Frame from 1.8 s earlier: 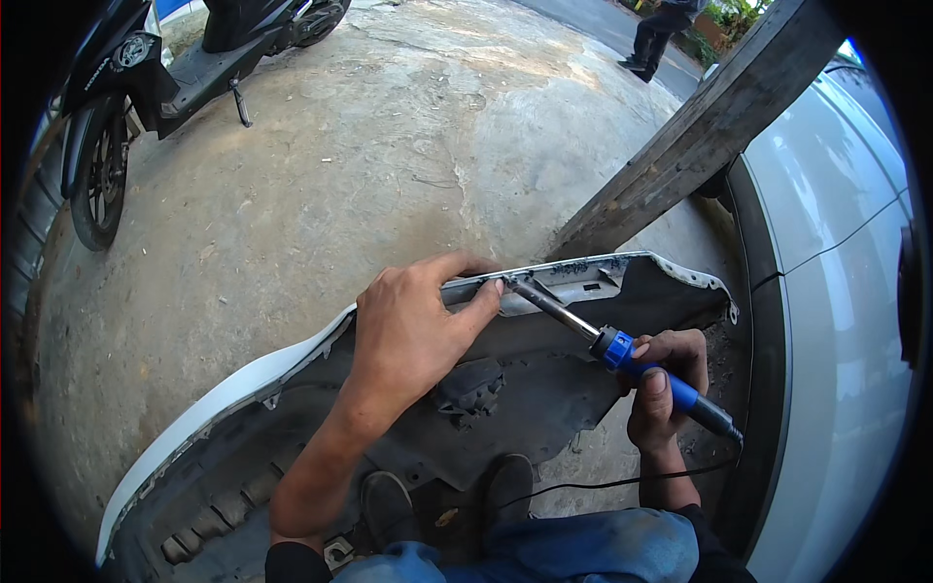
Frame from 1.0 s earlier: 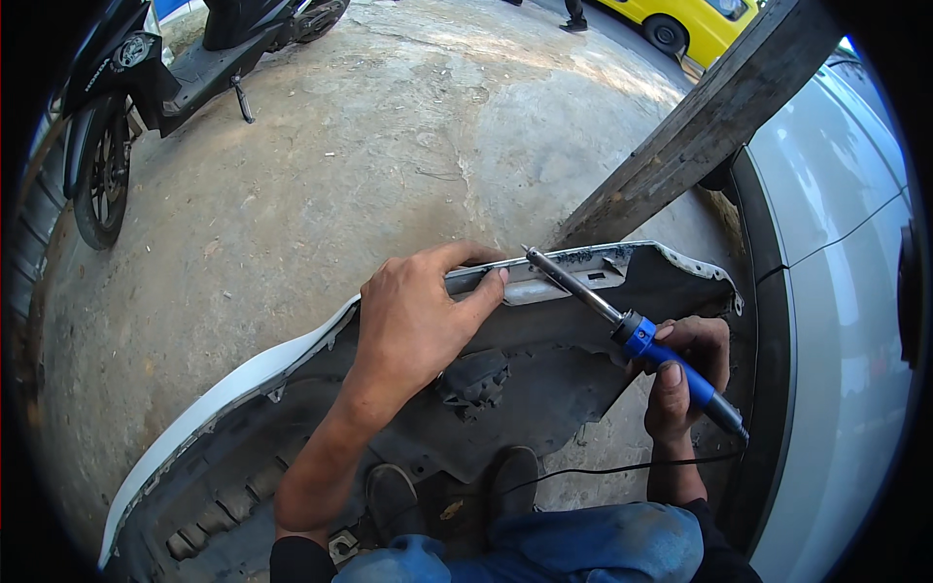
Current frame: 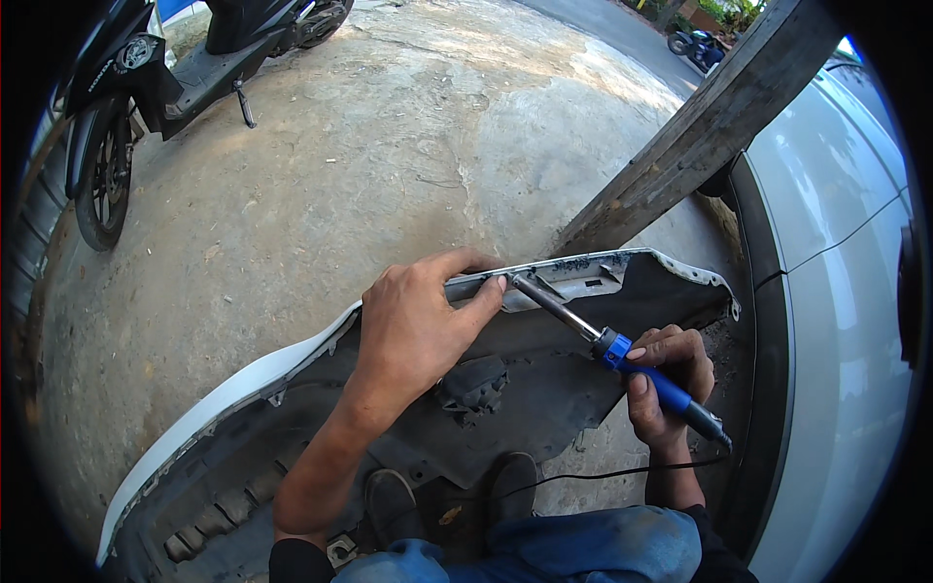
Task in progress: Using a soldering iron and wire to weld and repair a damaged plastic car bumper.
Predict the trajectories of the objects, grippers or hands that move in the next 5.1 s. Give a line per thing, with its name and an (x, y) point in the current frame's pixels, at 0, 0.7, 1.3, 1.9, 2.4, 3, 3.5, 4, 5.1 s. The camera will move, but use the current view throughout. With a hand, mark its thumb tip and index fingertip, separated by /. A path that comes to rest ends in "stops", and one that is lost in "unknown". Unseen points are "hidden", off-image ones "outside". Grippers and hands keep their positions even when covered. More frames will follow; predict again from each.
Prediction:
left hand: (502, 285)/(482, 271) (497, 288)/(478, 273) (501, 327)/(490, 270) (485, 319)/(491, 268) (474, 308)/(484, 268) (475, 311)/(483, 269) (474, 314)/(484, 271) (474, 314)/(485, 270) (481, 319)/(489, 272)

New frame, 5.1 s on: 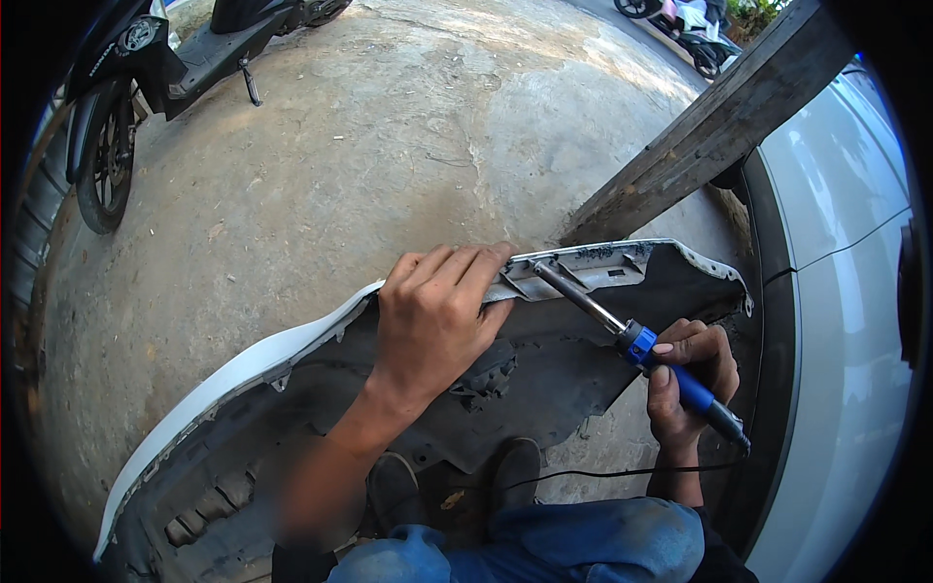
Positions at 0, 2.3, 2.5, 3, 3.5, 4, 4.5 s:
blue-handled soldering iron: (639, 345) (652, 335) stops
right hand: (648, 368)/(667, 353) (666, 344)/(684, 338) (676, 336)/(687, 332) (679, 337)/(688, 333) (677, 337)/(689, 335) (674, 331)/(688, 339) (675, 326)/(689, 339)

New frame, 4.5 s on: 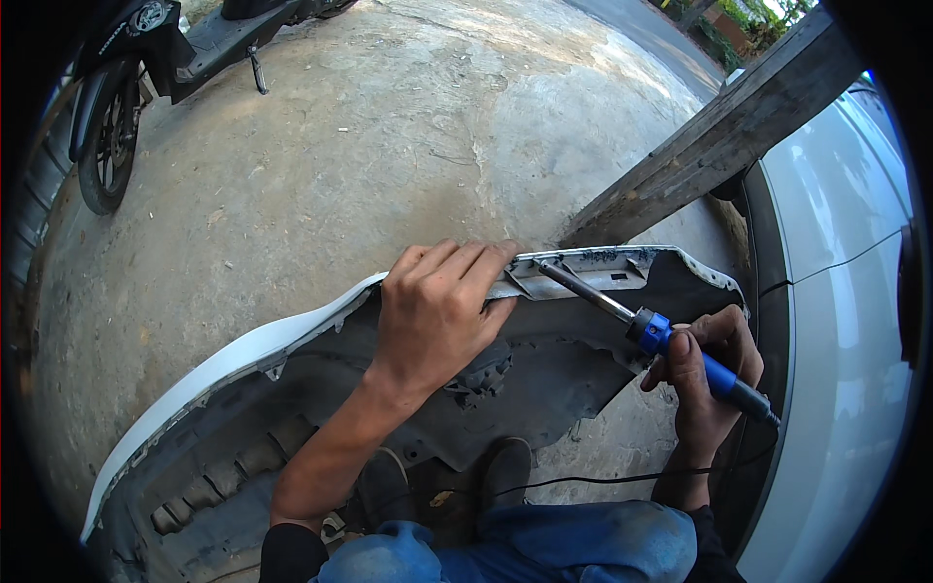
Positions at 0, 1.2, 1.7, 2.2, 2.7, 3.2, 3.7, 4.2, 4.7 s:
right hand: (674, 328)/(686, 342) (671, 333)/(685, 347) (670, 333)/(684, 347) (672, 337)/(685, 349) (668, 355)/(684, 352) (669, 347)/(682, 355) (675, 334)/(690, 348) stops

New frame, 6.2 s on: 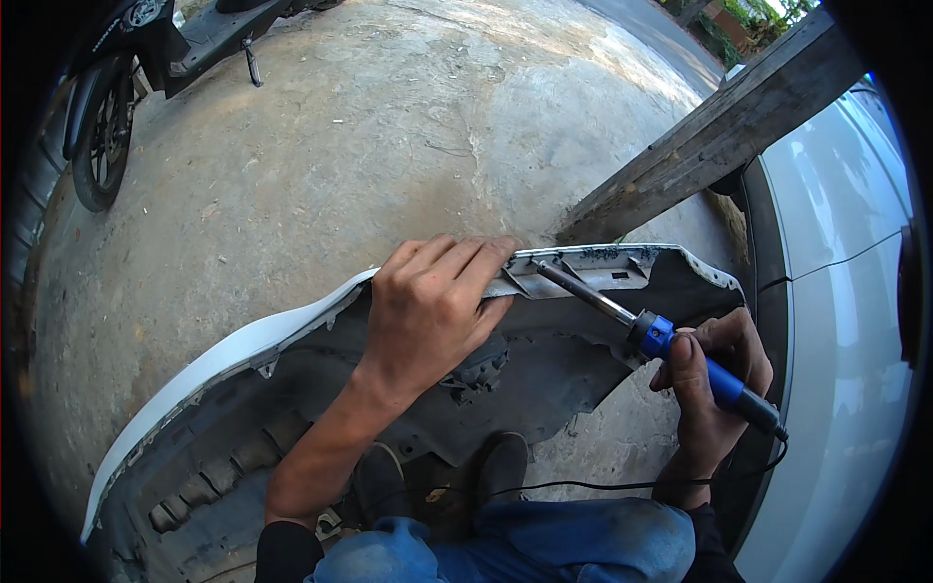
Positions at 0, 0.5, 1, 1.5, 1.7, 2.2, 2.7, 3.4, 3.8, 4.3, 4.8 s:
blue-handled soldering iron: (656, 335) (660, 336) (660, 337) (661, 336) (661, 337) (665, 352) (657, 353) (653, 352) (655, 351) (664, 344) (661, 342)
right hand: (670, 334)/(690, 349) (674, 335)/(693, 348) (672, 337)/(692, 349) (672, 338)/(691, 350) (676, 335)/(694, 351) (687, 357)/(704, 361) (675, 359)/(694, 363) (663, 361)/(689, 362) (663, 358)/(689, 361) (680, 355)/(701, 356) (676, 353)/(699, 353)

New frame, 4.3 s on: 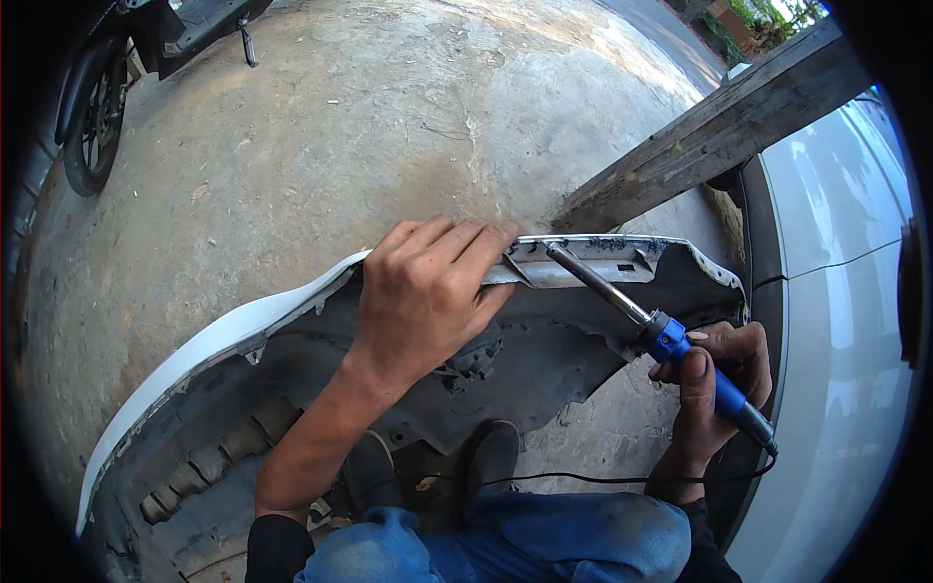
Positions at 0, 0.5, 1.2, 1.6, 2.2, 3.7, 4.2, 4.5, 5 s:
right hand: (683, 348)/(703, 350) (679, 346)/(701, 347) (674, 347)/(699, 352) (668, 349)/(695, 353) (669, 352)/(696, 354) (672, 350)/(696, 349) (671, 350)/(695, 353) (673, 346)/(695, 351) (678, 324)/(694, 338)

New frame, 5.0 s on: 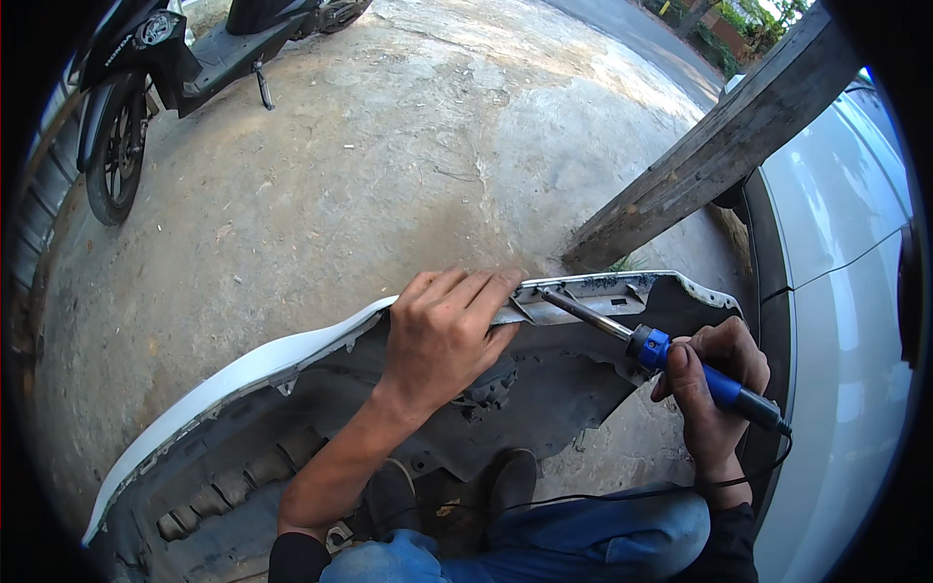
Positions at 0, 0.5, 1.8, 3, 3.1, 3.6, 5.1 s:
blue-handled soldering iron: (653, 350) (637, 361) (638, 374) stops
right hand: (667, 348)/(684, 359) (636, 381)/(653, 359) (637, 398)/(663, 381) (632, 395)/(665, 386) (633, 395)/(664, 386) (633, 396)/(666, 389) (634, 387)/(667, 393)

